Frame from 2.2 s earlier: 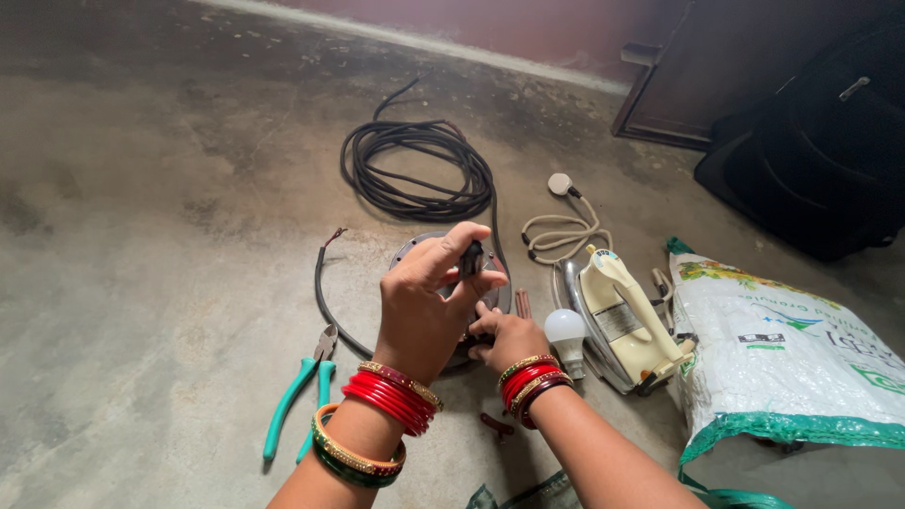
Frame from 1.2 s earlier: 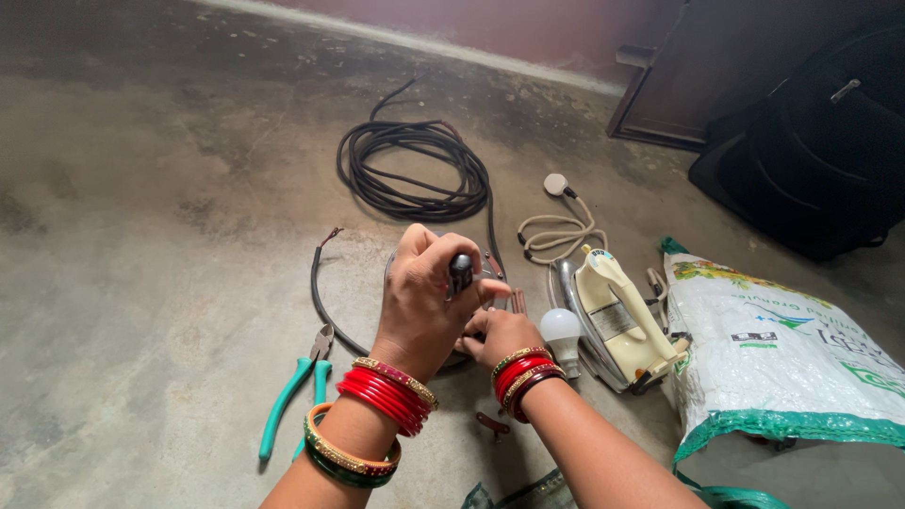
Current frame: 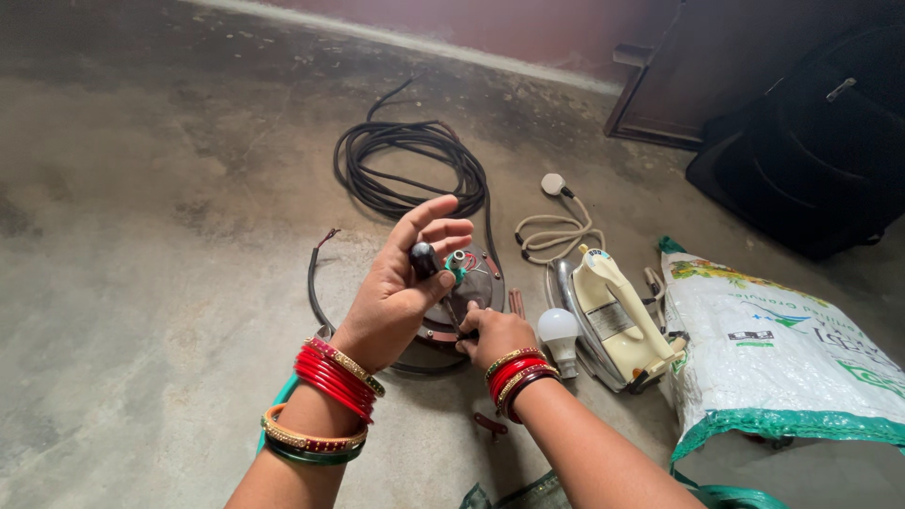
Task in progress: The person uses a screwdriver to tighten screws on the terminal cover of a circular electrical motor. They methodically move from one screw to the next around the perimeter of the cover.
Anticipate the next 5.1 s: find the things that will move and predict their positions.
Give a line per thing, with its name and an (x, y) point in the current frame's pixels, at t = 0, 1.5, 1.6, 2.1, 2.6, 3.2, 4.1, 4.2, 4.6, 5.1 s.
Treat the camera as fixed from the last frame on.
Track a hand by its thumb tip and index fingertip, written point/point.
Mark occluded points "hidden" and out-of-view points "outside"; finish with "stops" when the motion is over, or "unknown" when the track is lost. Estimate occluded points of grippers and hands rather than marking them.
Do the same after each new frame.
black-handled screwdriver: (441, 293) (486, 270) (491, 269) (536, 283) (515, 286) (502, 279) (520, 284) (500, 286) (509, 286) (510, 290)
left hand: (448, 283)/(450, 212) (420, 326)/(404, 296) (409, 340)/(394, 303) (420, 339)/(399, 310) stops
right hand: (460, 347)/(467, 333) (492, 227)/(490, 203) (503, 222)/(496, 205) (554, 251)/(569, 248) (525, 243)/(559, 265) (512, 240)/(524, 233) (534, 276)/(543, 277) (526, 278)/(514, 269) (530, 275)/(525, 258) (509, 262)/(521, 261)

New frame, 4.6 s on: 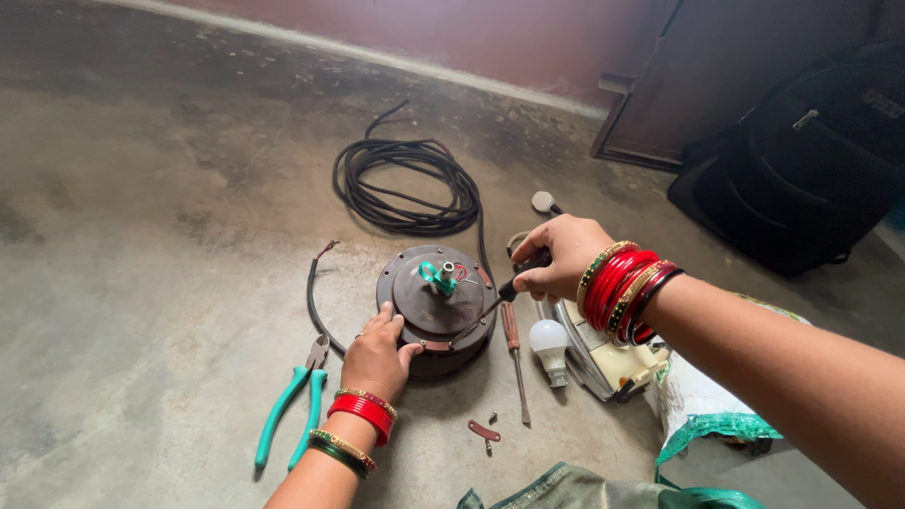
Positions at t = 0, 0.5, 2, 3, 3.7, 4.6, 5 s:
black-handled screwdriver: (505, 293) (506, 296) (486, 296) (517, 305) (513, 297) (488, 297) (472, 291)
right hand: (525, 282)/(520, 266) (505, 270)/(516, 269) (508, 290)/(484, 283) (524, 274)/(560, 290) (533, 270)/(519, 273) (507, 291)/(483, 280) (449, 299)/(463, 274)

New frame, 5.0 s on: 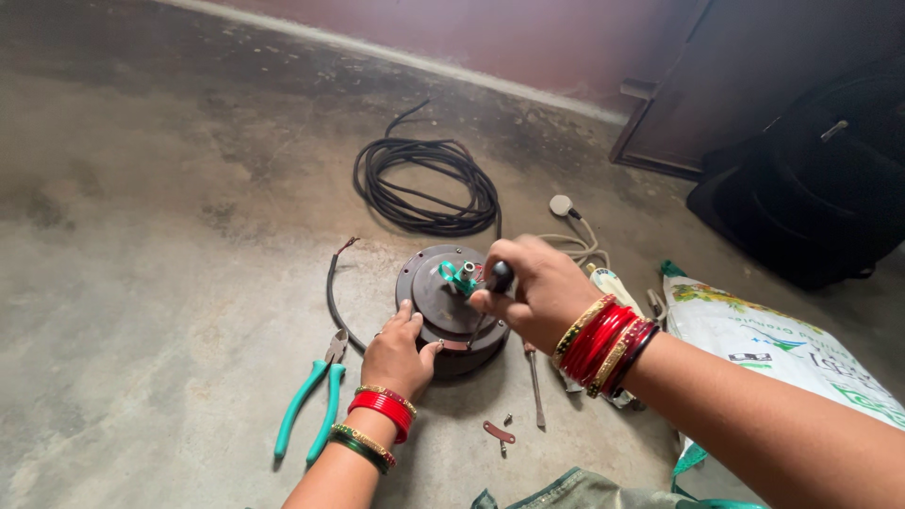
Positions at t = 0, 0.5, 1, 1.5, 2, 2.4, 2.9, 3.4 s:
black-handled screwdriver: (493, 290) (504, 286) (508, 298) (509, 298) (520, 309) (533, 303) (523, 306) (522, 308)
right hand: (470, 297)/(485, 272) (514, 268)/(502, 235) (503, 275)/(540, 268) (517, 287)/(533, 279) (545, 315)/(538, 292) (539, 287)/(556, 271) (524, 303)/(549, 289) (545, 311)/(545, 284)

